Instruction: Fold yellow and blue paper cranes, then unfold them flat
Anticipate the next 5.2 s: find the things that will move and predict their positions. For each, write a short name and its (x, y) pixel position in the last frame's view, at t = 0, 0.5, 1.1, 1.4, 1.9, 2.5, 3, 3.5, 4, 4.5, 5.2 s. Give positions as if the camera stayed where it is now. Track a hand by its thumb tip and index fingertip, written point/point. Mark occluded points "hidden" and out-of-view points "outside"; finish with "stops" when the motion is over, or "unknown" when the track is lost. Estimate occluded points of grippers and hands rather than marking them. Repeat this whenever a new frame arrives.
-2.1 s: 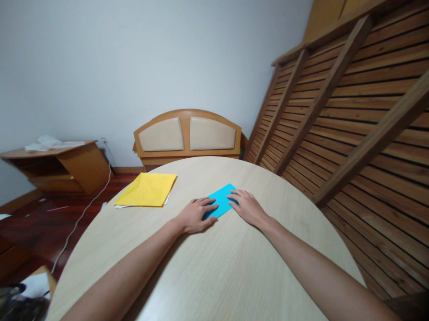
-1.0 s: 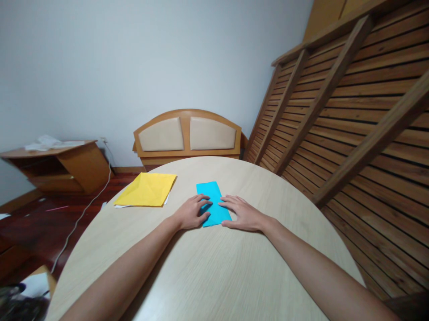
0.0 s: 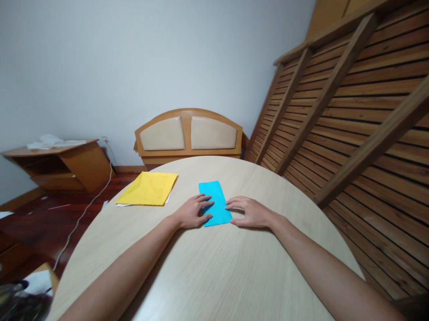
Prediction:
left hand: (212, 217)/(214, 202) (212, 218)/(215, 203) (213, 223)/(214, 203) (213, 222)/(214, 203) (213, 220)/(215, 203) (210, 219)/(217, 201) (207, 209)/(212, 205) (207, 208)/(213, 203) (203, 210)/(210, 208) (209, 205)/(209, 206) (209, 205)/(207, 183)
right hand: (232, 221)/(223, 211) (230, 220)/(223, 211) (229, 223)/(222, 211) (229, 223)/(221, 210) (225, 217)/(222, 209) (228, 207)/(228, 208) (229, 204)/(227, 207) (229, 201)/(228, 206) (227, 224)/(220, 207) (228, 205)/(226, 208) (228, 203)/(226, 193)

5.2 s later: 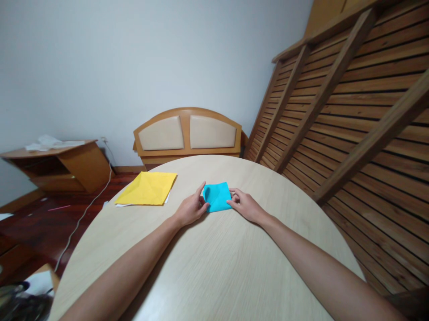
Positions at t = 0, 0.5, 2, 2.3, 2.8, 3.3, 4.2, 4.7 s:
blue origami paper: (218, 197) (220, 208) (224, 212) (224, 212) (222, 210) (219, 207) stops
left hand: (208, 204)/(205, 182) (213, 214)/(217, 206) (217, 220)/(224, 217) (217, 219)/(221, 217) (215, 222)/(220, 212) (215, 213)/(217, 212) (211, 217)/(218, 209) (212, 208)/(213, 209)
right hand: (227, 201)/(225, 192) (225, 203)/(221, 195) (222, 221)/(218, 200) (223, 221)/(218, 200) (231, 202)/(227, 199) (225, 218)/(219, 210) (231, 205)/(223, 205) (222, 214)/(219, 207)

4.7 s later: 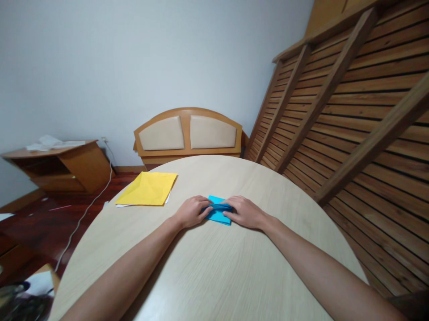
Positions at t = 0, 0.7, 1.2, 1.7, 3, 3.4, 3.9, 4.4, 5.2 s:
blue origami paper: (219, 210) (222, 212) (226, 215) (224, 213) (227, 218) (226, 218) (225, 219) (223, 212) (219, 217)
left hand: (213, 209)/(214, 210) (209, 200)/(208, 204) (206, 195)/(209, 188) (207, 194)/(208, 188) (201, 196)/(207, 196) (207, 194)/(207, 191) (204, 188)/(206, 189) (212, 201)/(206, 185) (209, 206)/(217, 201)
right hand: (223, 215)/(220, 208) (226, 202)/(226, 202) (227, 200)/(229, 190) (226, 203)/(226, 194) (230, 203)/(225, 203) (227, 204)/(224, 204) (226, 208)/(222, 201) (228, 196)/(227, 198) (232, 191)/(232, 190)

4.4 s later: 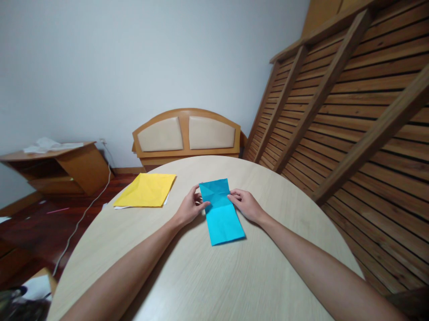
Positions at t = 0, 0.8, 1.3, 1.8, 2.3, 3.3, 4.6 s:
blue origami paper: (221, 212) (217, 217) (219, 223) (222, 224) (222, 227) (220, 231) (219, 202)
left hand: (210, 202)/(205, 186) (207, 207)/(215, 201) (212, 211)/(222, 204) (214, 211)/(220, 209) (216, 210)/(218, 210) (217, 210)/(218, 213) (208, 201)/(209, 201)
right hand: (226, 196)/(225, 198) (230, 191)/(230, 190) (233, 189)/(229, 187) (227, 197)/(227, 184) (222, 204)/(223, 186) (223, 200)/(226, 183) (226, 202)/(225, 187)

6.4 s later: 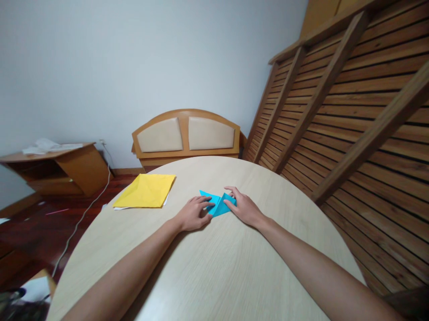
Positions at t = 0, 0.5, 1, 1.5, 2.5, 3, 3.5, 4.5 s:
right hand: (225, 201)/(224, 189) (227, 204)/(223, 201) (216, 217)/(214, 202) (222, 209)/(225, 195) (236, 200)/(235, 188) (226, 218)/(219, 212) stops

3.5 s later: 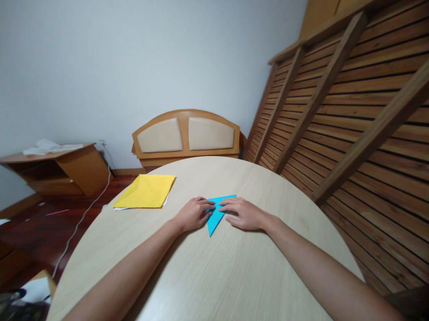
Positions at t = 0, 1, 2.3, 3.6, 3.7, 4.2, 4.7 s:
left hand: (211, 214)/(218, 210) (210, 219)/(217, 211) (212, 214)/(216, 211) (212, 211)/(215, 213) (212, 211)/(215, 213) (205, 197)/(208, 197) (207, 202)/(213, 198)
right hand: (226, 219)/(217, 212) (225, 217)/(218, 213) (224, 211)/(218, 211) (219, 212)/(221, 212) (220, 211)/(221, 212) (222, 209)/(221, 211) (224, 210)/(221, 213)

